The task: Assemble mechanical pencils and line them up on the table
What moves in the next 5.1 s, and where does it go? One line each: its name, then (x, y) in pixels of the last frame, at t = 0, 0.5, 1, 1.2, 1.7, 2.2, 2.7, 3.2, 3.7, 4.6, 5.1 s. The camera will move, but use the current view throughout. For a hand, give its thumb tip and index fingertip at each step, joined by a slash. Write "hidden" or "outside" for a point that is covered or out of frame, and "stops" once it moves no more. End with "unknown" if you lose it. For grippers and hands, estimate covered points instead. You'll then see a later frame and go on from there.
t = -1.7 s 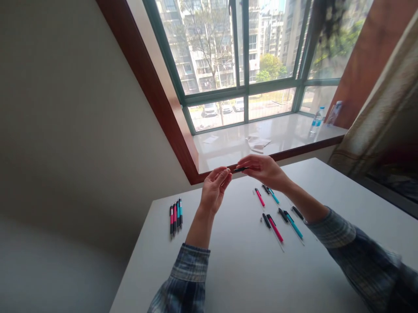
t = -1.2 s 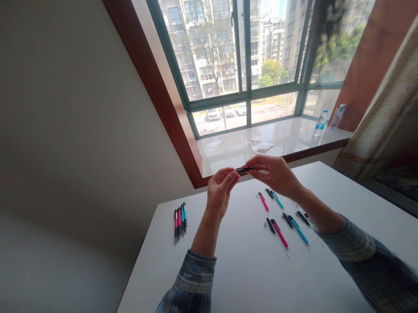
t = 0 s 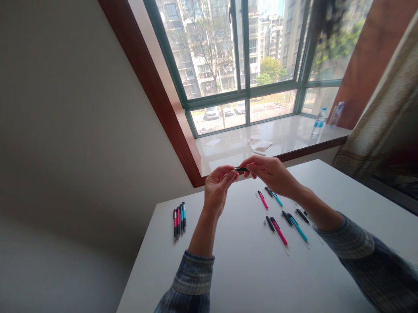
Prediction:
black pencil grip section: (242, 170) (242, 170) (242, 171) (246, 170) (245, 171) (244, 173) (247, 174) (239, 190) hidden hidden hidden
pink pencil barrel: (263, 199) (263, 199) (263, 199) (263, 199) (263, 199) (263, 199) (263, 199) (269, 202) (272, 202) (251, 183) (241, 176)
left hand: (236, 172)/(233, 168) (237, 173)/(234, 169) (239, 174)/(235, 170) (239, 174)/(235, 170) (240, 174)/(236, 170) (241, 175)/(239, 173) (243, 173)/(243, 172) (237, 181)/(238, 181) (241, 185)/(241, 184) (247, 185)/(245, 188) (241, 182)/(234, 186)
right hand: (248, 168)/(242, 168) (246, 169)/(250, 181) (247, 169)/(244, 176) (246, 174)/(244, 171) (245, 173)/(248, 173) (246, 171)/(253, 182) (247, 168)/(251, 184) (264, 196)/(269, 194) (269, 201)/(268, 195) (259, 190)/(263, 187) (269, 202)/(269, 193)

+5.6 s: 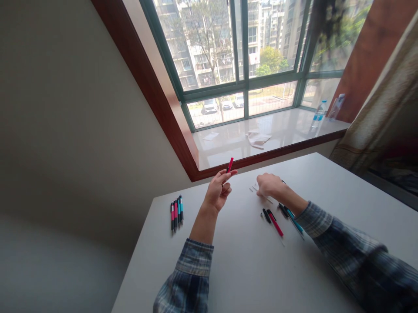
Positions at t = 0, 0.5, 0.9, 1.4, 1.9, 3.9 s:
pink pencil barrel: (229, 167) (240, 178) (245, 180) (245, 179) (240, 173) (236, 212)
thin white inner tube: (265, 197) (251, 181) (248, 163) (247, 163) (238, 161) (213, 235)
left hand: (232, 174)/(228, 173) (242, 184)/(243, 184) (246, 188)/(248, 186) (247, 187)/(249, 186) (242, 181)/(246, 177) unknown
right hand: (260, 194)/(261, 187) (250, 177)/(255, 180) (251, 159)/(252, 161) (249, 159)/(251, 161) (239, 176)/(236, 170) (234, 213)/(235, 208)

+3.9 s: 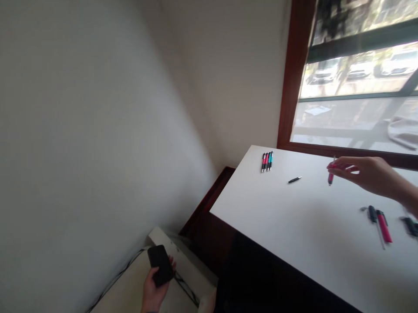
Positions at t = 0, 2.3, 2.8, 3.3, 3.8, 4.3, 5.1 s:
pink pencil barrel: (331, 174) (348, 167) (354, 167) (332, 165) (332, 168) (338, 175) (341, 176)
thin white inner tube: (334, 160) (351, 154) (365, 154) (338, 152) (340, 155) (350, 166) (357, 169)
right hand: (330, 173)/(329, 173) (347, 163)/(341, 163) (359, 163)/(354, 160) (366, 165)/(362, 163) (354, 169)/(347, 167) (373, 174)/(366, 174) (379, 160)/(373, 158)

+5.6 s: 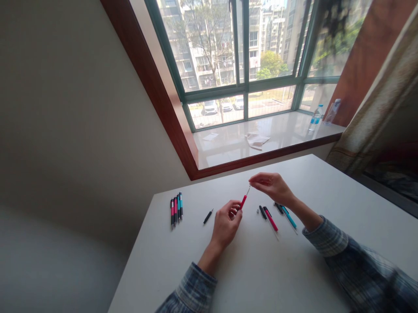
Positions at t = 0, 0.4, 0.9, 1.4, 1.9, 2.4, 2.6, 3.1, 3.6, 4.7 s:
pink pencil barrel: (243, 203) (243, 202) (243, 203) (243, 203) (243, 202) (229, 201) (231, 205) (233, 207) (232, 206) (225, 206)
thin white inner tube: (248, 190) (248, 191) (248, 192) (246, 193) (249, 190) (255, 175) (245, 188) (247, 188) (260, 173) (252, 192)
left hand: (243, 210)/(244, 207) (243, 211)/(244, 207) (244, 210)/(244, 206) (243, 209)/(244, 205) (243, 210)/(244, 206) (237, 202)/(236, 206) (241, 202)/(241, 205) (243, 205)/(243, 205) (242, 209)/(241, 206) (237, 205)/(236, 205)
right hand: (251, 186)/(249, 183) (252, 185)/(249, 183) (250, 189)/(247, 187) (247, 195)/(244, 192) (251, 184)/(250, 184) (264, 165)/(263, 167) (253, 177)/(252, 178) (248, 183)/(244, 186) (259, 179)/(257, 181) (236, 201)/(237, 205)

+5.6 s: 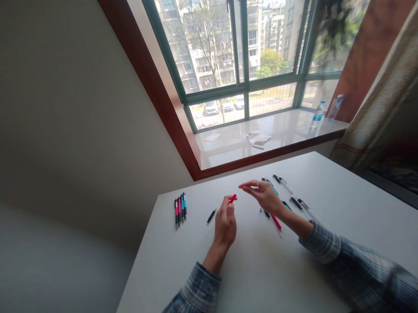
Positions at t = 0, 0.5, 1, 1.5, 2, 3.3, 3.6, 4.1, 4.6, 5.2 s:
black pencil grip section: (212, 216) (212, 216) (212, 216) (212, 216) (212, 216) (212, 206) (209, 192) (213, 194) (220, 196) (227, 200)
pink pencil barrel: (232, 200) (235, 201) (238, 200) (247, 204) (245, 202) (242, 201) (241, 217) (240, 218) (241, 217) (243, 212)
thin white inner tube: (257, 184) (255, 188) (252, 177) (251, 184) (247, 186) (239, 185) (225, 203) (224, 202) (228, 204) hidden
small silver pencil tip: (216, 210) (216, 210) (216, 210) (216, 210) (216, 210) hidden (201, 187) (206, 189) (213, 190) (220, 194)
left hand: (230, 202)/(237, 200) (235, 204)/(242, 200) (240, 203)/(243, 199) (250, 208)/(253, 204) (249, 206)/(251, 203) (215, 210)/(217, 204) (206, 192)/(205, 187) (210, 193)/(208, 187) (216, 196)/(215, 188) (224, 199)/(223, 192)
right hand: (242, 188)/(239, 189) (239, 194)/(241, 196) (246, 184)/(241, 181) (253, 175)/(249, 181) (248, 183)/(240, 187) (240, 198)/(235, 196) (234, 214)/(229, 212) (233, 214)/(229, 214) (234, 215)/(229, 211) (236, 207)/(233, 207)

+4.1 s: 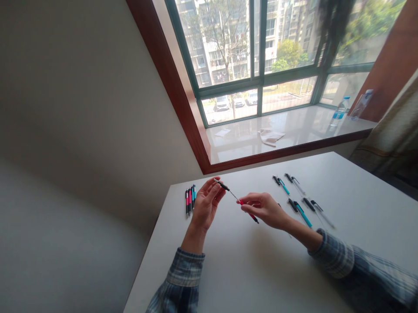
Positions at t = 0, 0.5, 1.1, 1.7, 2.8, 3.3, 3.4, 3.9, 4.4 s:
black pencil grip section: (223, 186) (229, 189) (237, 193) (238, 192) (240, 193) (240, 194) (239, 193) stops
pink pencil barrel: (248, 211) (249, 210) (251, 206) (249, 201) (251, 200) (249, 202) (249, 200) (248, 200) (245, 199)
small silver pencil tip: (217, 181) (223, 183) (230, 187) (230, 189) hidden hidden hidden hidden hidden
left hand: (220, 185)/(218, 179) (226, 188)/(225, 181) (233, 192)/(233, 186) (234, 193)/(233, 188) (236, 192)/(235, 188) (235, 192)/(234, 187) stops
right hand: (241, 207)/(237, 206) (242, 208)/(237, 204) (244, 200)/(242, 201) (246, 196)/(243, 193) (245, 199)/(245, 202) (247, 196)/(244, 205) (245, 200)/(244, 204) (247, 196)/(247, 211) (246, 200)/(250, 212)

